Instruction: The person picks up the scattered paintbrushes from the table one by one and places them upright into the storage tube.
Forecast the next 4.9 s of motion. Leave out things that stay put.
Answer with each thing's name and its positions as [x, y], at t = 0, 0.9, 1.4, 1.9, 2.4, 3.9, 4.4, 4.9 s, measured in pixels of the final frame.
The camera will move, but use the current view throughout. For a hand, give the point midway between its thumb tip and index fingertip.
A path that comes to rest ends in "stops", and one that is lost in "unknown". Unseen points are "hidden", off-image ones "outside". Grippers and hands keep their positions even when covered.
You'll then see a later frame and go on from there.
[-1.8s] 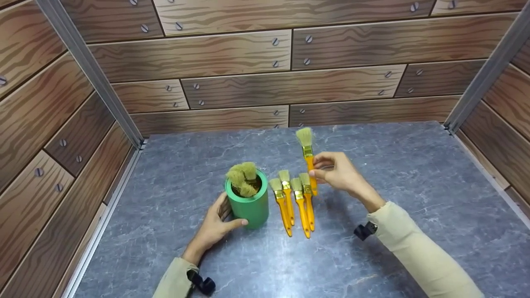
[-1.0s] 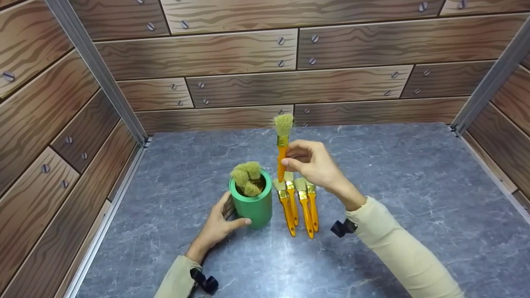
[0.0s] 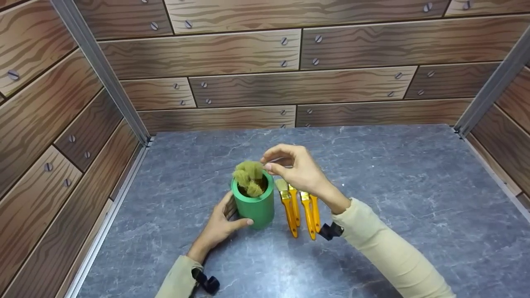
orange-handled paintbrush: [316, 205] [316, 205] [316, 205] [316, 205] [315, 203] [315, 186] [306, 163] [289, 156]
right hand: [272, 167] [293, 176] [307, 187] [316, 201] [321, 210] [323, 198] [311, 181] [294, 174]

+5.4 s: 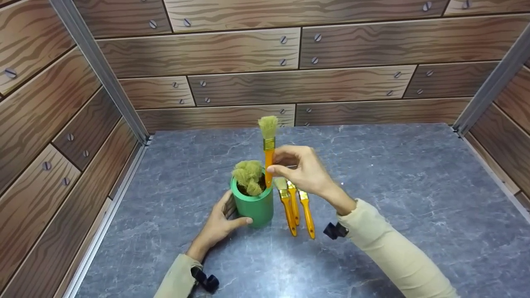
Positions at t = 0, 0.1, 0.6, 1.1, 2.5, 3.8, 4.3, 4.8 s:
orange-handled paintbrush: [269, 152] [265, 154] [257, 172] hidden hidden hidden hidden hidden
orange-handled paintbrush: [306, 209] [306, 209] [306, 209] [306, 209] [307, 209] [302, 158] [286, 157] [274, 154]
right hand: [275, 170] [273, 171] [271, 171] [285, 177] [313, 213] [306, 169] [291, 168] [278, 166]

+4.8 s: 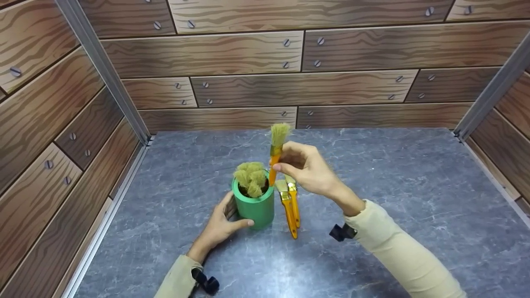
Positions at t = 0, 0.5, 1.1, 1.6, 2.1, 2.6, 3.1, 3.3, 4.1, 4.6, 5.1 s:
orange-handled paintbrush: [276, 156] [265, 161] [259, 183] hidden hidden hidden hidden hidden hidden hidden hidden
orange-handled paintbrush: [294, 200] [294, 200] [294, 200] [294, 200] [294, 200] [294, 200] [294, 199] [294, 199] [296, 199] [295, 192] [291, 162]
right hand: [280, 168] [271, 172] [273, 173] [284, 179] [291, 189] [297, 201] [299, 204] [300, 205] [303, 204] [303, 199] [296, 172]

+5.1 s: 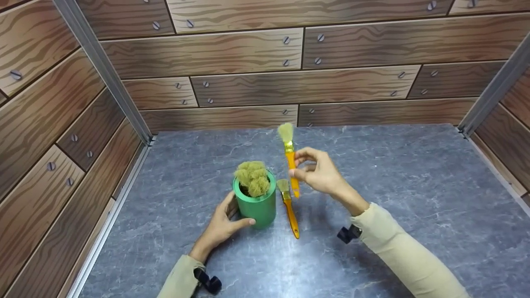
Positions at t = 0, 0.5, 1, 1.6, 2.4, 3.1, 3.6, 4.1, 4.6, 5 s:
orange-handled paintbrush: [291, 161] [283, 148] [274, 150] [263, 170] [265, 173] hidden hidden hidden hidden hidden
right hand: [297, 171] [288, 163] [279, 163] [274, 169] [272, 170] [275, 173] [285, 178] [295, 205] [297, 212] [298, 212]

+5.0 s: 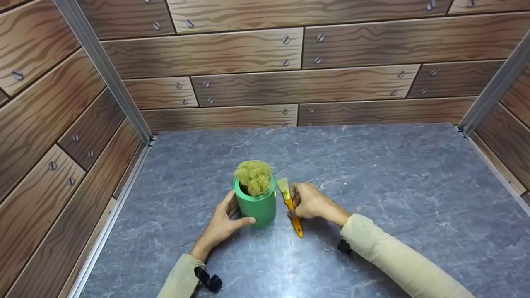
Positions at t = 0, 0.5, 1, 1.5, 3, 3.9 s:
orange-handled paintbrush: [291, 208] [290, 195] [289, 150] [283, 138] [242, 147] [239, 166]
right hand: [298, 211] [297, 196] [292, 162] [286, 148] [247, 157] [243, 168]

